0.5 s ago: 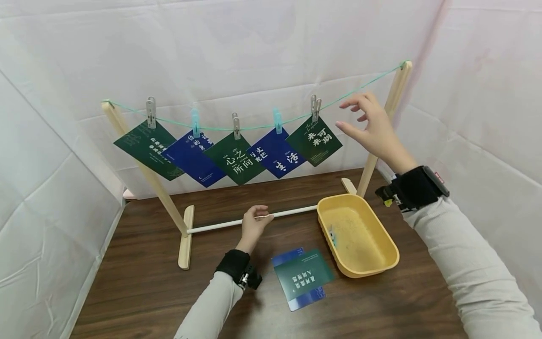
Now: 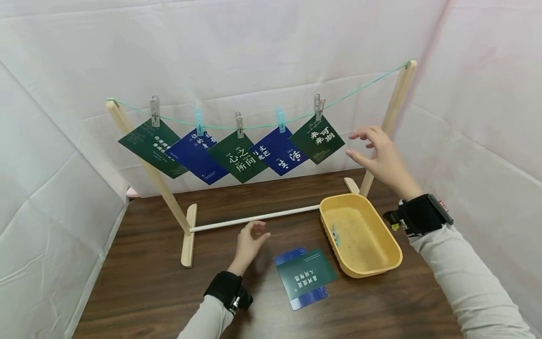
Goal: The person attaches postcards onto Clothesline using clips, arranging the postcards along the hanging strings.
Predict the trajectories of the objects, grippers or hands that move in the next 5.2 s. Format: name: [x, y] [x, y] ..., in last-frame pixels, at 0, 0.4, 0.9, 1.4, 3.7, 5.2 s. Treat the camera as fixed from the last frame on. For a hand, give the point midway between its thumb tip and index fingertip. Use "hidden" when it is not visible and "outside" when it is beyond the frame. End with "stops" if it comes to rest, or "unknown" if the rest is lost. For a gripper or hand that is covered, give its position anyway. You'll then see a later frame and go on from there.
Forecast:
green postcard with white Chinese text: [306, 274] [306, 274] [306, 274] [306, 274] [306, 271] [273, 249]
translucent grey plastic clip: [335, 232] [335, 232] [335, 232] [335, 232] [335, 232] [327, 223]
left hand: [271, 227] [268, 234] [271, 240] [269, 245] [304, 262] [266, 238]
right hand: [348, 145] [342, 166] [336, 188] [335, 223] [339, 231] [323, 225]

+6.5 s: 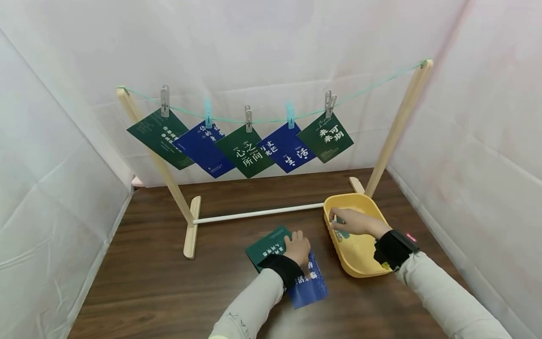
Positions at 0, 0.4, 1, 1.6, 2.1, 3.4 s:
blue postcard with white Chinese text: [306, 279] [301, 262] [315, 239] [319, 231] [331, 216] [361, 142]
light blue plastic clip: [344, 234] [345, 222] [335, 218] [328, 221] [346, 202] [383, 82]
translucent grey plastic clip: [338, 221] [339, 233] stops
left hand: [309, 257] [312, 238] [309, 209] [309, 201] [319, 209] [346, 143]
right hand: [331, 221] [337, 216] [330, 212] [325, 217] [343, 199] [383, 79]

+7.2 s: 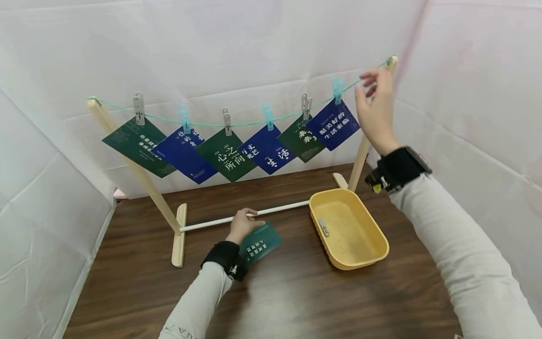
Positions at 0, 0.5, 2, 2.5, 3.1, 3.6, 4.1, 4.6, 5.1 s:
green postcard with white Chinese text: [257, 245] [257, 245] [257, 245] [257, 245] [258, 243] [259, 241] [260, 245] [263, 235] [286, 210]
translucent grey plastic clip: [324, 228] [324, 228] [324, 228] [324, 228] [327, 227] [329, 216] [317, 233] [316, 244] [331, 224]
left hand: [267, 214] [257, 233] [231, 250] [226, 254] [245, 240] [258, 230] [257, 237] [260, 225] [279, 213]
right hand: [357, 85] [357, 166] unknown

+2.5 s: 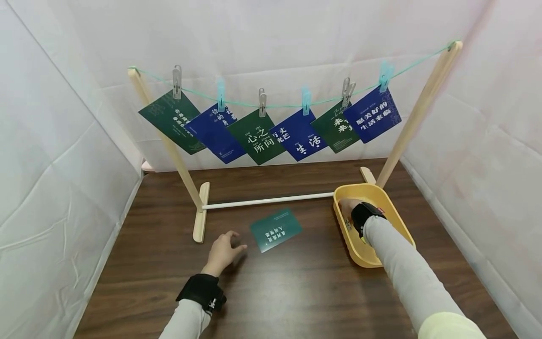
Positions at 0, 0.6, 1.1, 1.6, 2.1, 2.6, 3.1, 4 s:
green postcard with white Chinese text: [276, 231] [278, 231] [279, 229] [280, 233] [283, 223] [310, 202] [366, 151] [416, 106]
translucent grey plastic clip: [349, 223] [352, 223] [359, 212] [349, 229] [346, 240] [366, 222] [431, 127] [452, 43]
left hand: [246, 239] [266, 227] [279, 219] [277, 225] [280, 213] [303, 203] [358, 161] [403, 120]

